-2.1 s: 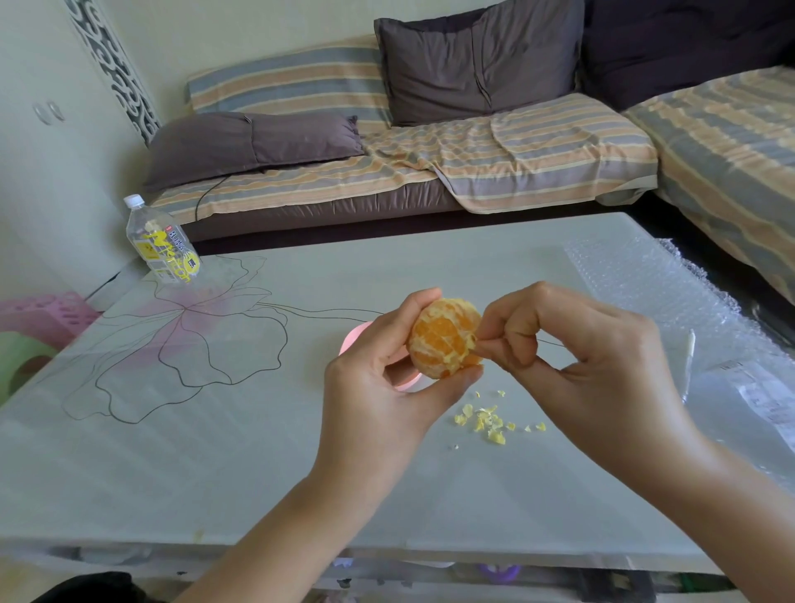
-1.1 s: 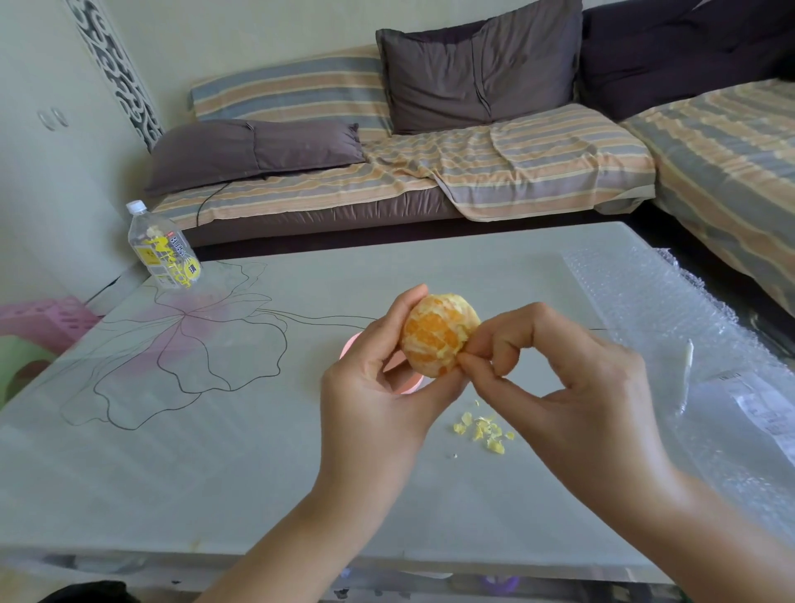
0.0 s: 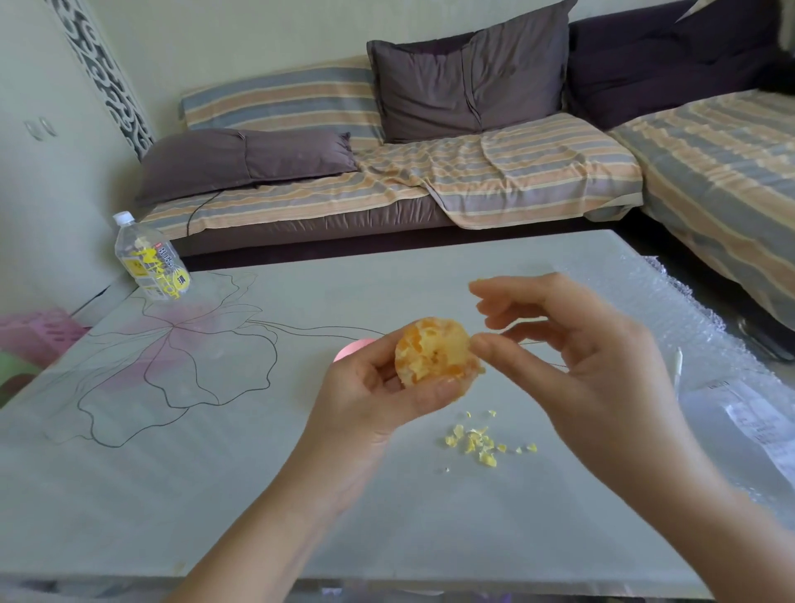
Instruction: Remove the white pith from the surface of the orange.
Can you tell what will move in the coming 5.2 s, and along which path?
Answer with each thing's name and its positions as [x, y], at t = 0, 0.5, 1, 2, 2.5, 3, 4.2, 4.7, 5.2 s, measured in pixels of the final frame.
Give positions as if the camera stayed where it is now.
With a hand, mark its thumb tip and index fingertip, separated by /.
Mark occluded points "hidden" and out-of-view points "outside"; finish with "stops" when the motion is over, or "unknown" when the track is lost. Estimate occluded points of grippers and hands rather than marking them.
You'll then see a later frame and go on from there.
peeled orange: [435, 356] [441, 381] [447, 389] [421, 393] [419, 394] [431, 385] [451, 401] [446, 414] [424, 416]
left hand: [466, 396]/[466, 345] [478, 415]/[471, 357] [480, 422]/[474, 364] [455, 411]/[439, 347] [456, 412]/[437, 352] [463, 420]/[446, 341] [460, 419]/[465, 370] [453, 422]/[457, 372] [433, 450]/[439, 390]
right hand: [472, 340]/[470, 293] [459, 390]/[463, 375] [472, 400]/[482, 399] [494, 425]/[480, 419] [450, 396]/[453, 412] [472, 401]/[454, 383] [501, 401]/[506, 417] [488, 380]/[485, 386] [509, 394]/[483, 390]

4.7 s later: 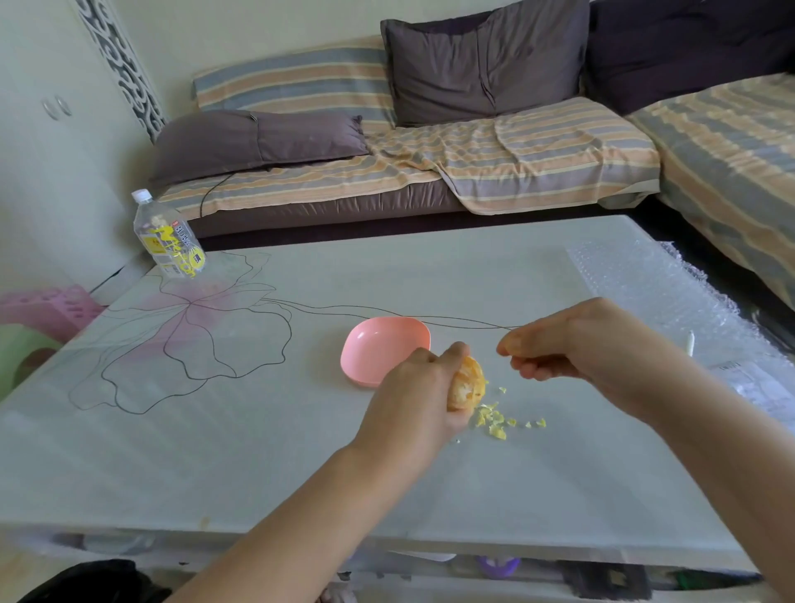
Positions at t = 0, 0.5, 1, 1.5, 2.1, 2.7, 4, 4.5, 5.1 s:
peeled orange: [460, 384] [440, 384] [394, 373] [397, 377] [442, 369] [497, 346] [498, 350] [501, 347] [488, 341]
left hand: [467, 392]/[472, 345] [449, 414]/[454, 360] [413, 391]/[411, 364] [416, 400]/[405, 359] [473, 396]/[462, 353] [537, 374]/[524, 336] [534, 388]/[526, 326] [545, 383]/[532, 339] [525, 378]/[517, 330]
right hand: [503, 350]/[501, 355] [522, 368]/[496, 364] [513, 361]/[474, 363] [490, 350]/[470, 337] [450, 362]/[443, 338] [528, 348]/[519, 341] [518, 369]/[529, 357] [535, 360]/[531, 348] [522, 344]/[525, 336]

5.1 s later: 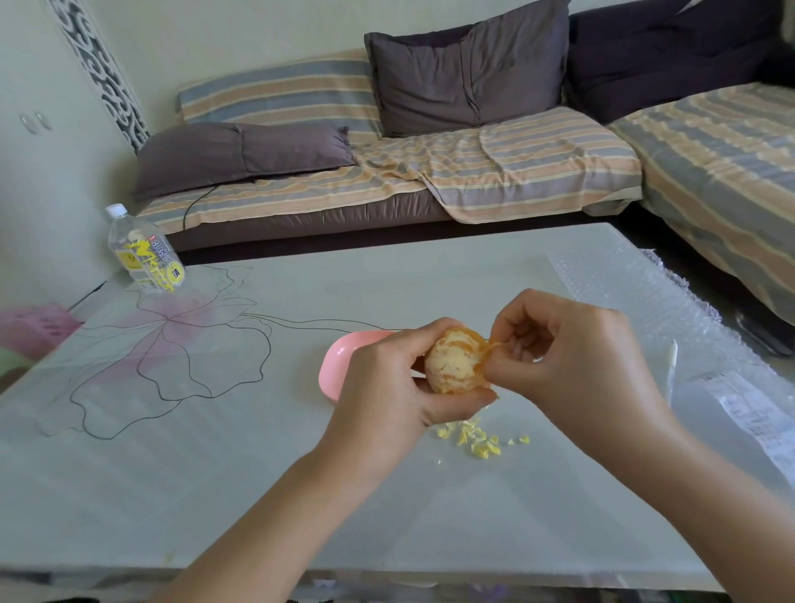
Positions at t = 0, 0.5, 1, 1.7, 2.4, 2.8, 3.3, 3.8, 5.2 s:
peeled orange: [458, 362] [411, 387] [401, 382] [419, 386] [433, 386] [433, 370] [440, 360] [434, 360] [437, 373]
left hand: [497, 400]/[488, 350] [437, 413]/[429, 358] [428, 412]/[408, 359] [448, 413]/[436, 384] [465, 401]/[455, 382] [464, 387]/[450, 376] [471, 379]/[456, 369] [471, 382]/[456, 357] [465, 408]/[467, 353]
right hand: [495, 363]/[496, 356] [475, 381]/[460, 389] [492, 387]/[461, 395] [479, 378]/[469, 376] [456, 373]/[443, 371] [461, 358]/[455, 358] [472, 341]/[470, 344] [472, 352]/[455, 353] [464, 398]/[453, 341]

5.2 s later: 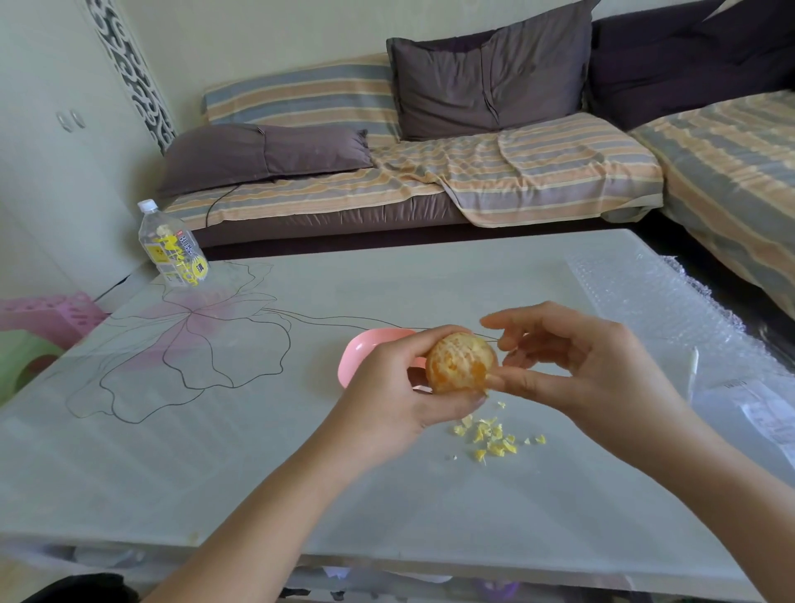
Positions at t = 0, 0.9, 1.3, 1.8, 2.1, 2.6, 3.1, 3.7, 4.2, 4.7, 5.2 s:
peeled orange: [461, 366] [448, 378] [436, 381] [416, 381] [405, 381] [415, 352] [422, 356] [411, 355] [442, 360] [447, 352] [455, 343]
left hand: [488, 400]/[491, 348] [488, 408]/[484, 358] [468, 420]/[459, 349] [446, 401]/[433, 359] [426, 392]/[423, 375] [438, 371]/[435, 343] [420, 328]/[438, 344] [405, 340]/[428, 359] [441, 359]/[449, 353] [468, 355]/[459, 342] [487, 358]/[471, 320]
right hand: [491, 387]/[481, 334] [472, 364]/[475, 378] [491, 368]/[491, 374] [492, 385]/[479, 380] [478, 347]/[464, 347] [483, 367]/[486, 358] [528, 380]/[484, 368] [502, 361]/[492, 366] [501, 355]/[491, 352] [482, 351]/[491, 370] [490, 346]/[491, 364]

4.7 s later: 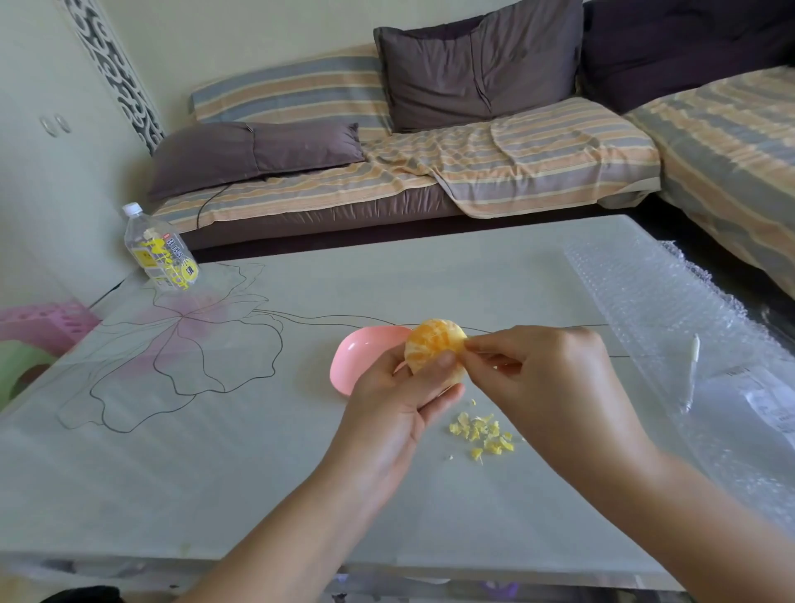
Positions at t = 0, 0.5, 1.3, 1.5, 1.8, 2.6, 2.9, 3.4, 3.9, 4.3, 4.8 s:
peeled orange: [436, 351] [440, 342] [423, 334] [425, 342] [433, 348] [433, 346] [428, 343] [439, 355] [442, 354] [434, 347] [418, 361]
left hand: [456, 354]/[449, 339] [474, 358]/[457, 318] [445, 353]/[416, 307] [442, 367]/[417, 314] [465, 373]/[425, 323] [455, 381]/[430, 318] [434, 360]/[431, 320] [456, 373]/[434, 331] [455, 373]/[441, 329] [442, 345]/[451, 334] [401, 350]/[428, 344]
right hand: [471, 349]/[482, 368] [479, 344]/[481, 362] [454, 346]/[452, 336] [459, 350]/[451, 342] [471, 353]/[466, 362] [472, 359]/[480, 367] [470, 338]/[459, 340] [481, 360]/[480, 372] [480, 361]/[491, 369] [486, 347]/[500, 363] [489, 357]/[466, 362]

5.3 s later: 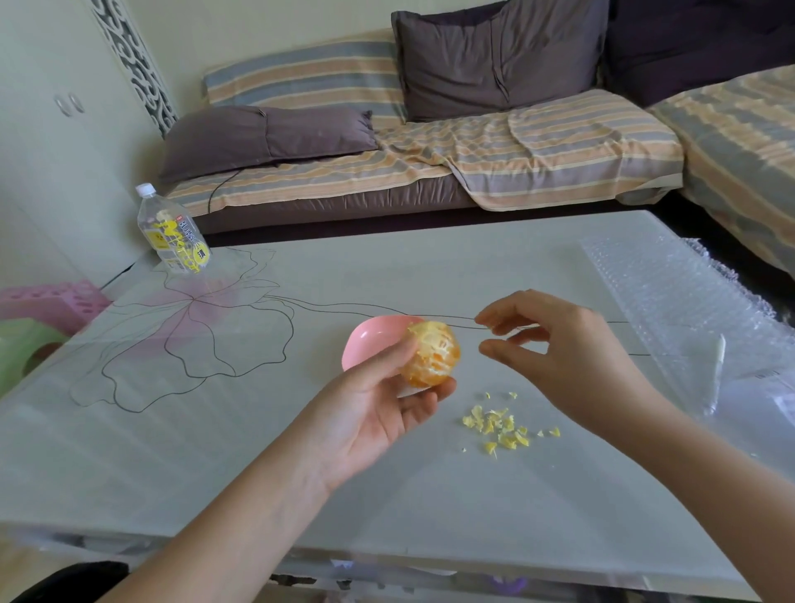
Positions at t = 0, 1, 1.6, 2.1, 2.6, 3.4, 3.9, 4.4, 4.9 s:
peeled orange: [427, 353] [454, 376] [461, 368] [463, 374] [464, 369] [465, 383] [465, 383] [447, 359] [448, 373]
left hand: [437, 334]/[446, 338] [477, 417]/[486, 366] [497, 401]/[493, 351] [493, 408]/[494, 367] [490, 399]/[495, 361] [494, 410]/[498, 376] [491, 405]/[494, 371] [478, 387]/[464, 358] [478, 407]/[464, 352]
right hand: [480, 346]/[476, 326] [476, 404]/[475, 380] [480, 401]/[473, 366] [483, 404]/[484, 378] [485, 389]/[478, 370] [512, 390]/[506, 386] [533, 408]/[516, 405] [518, 407]/[515, 410] [504, 361]/[476, 357]

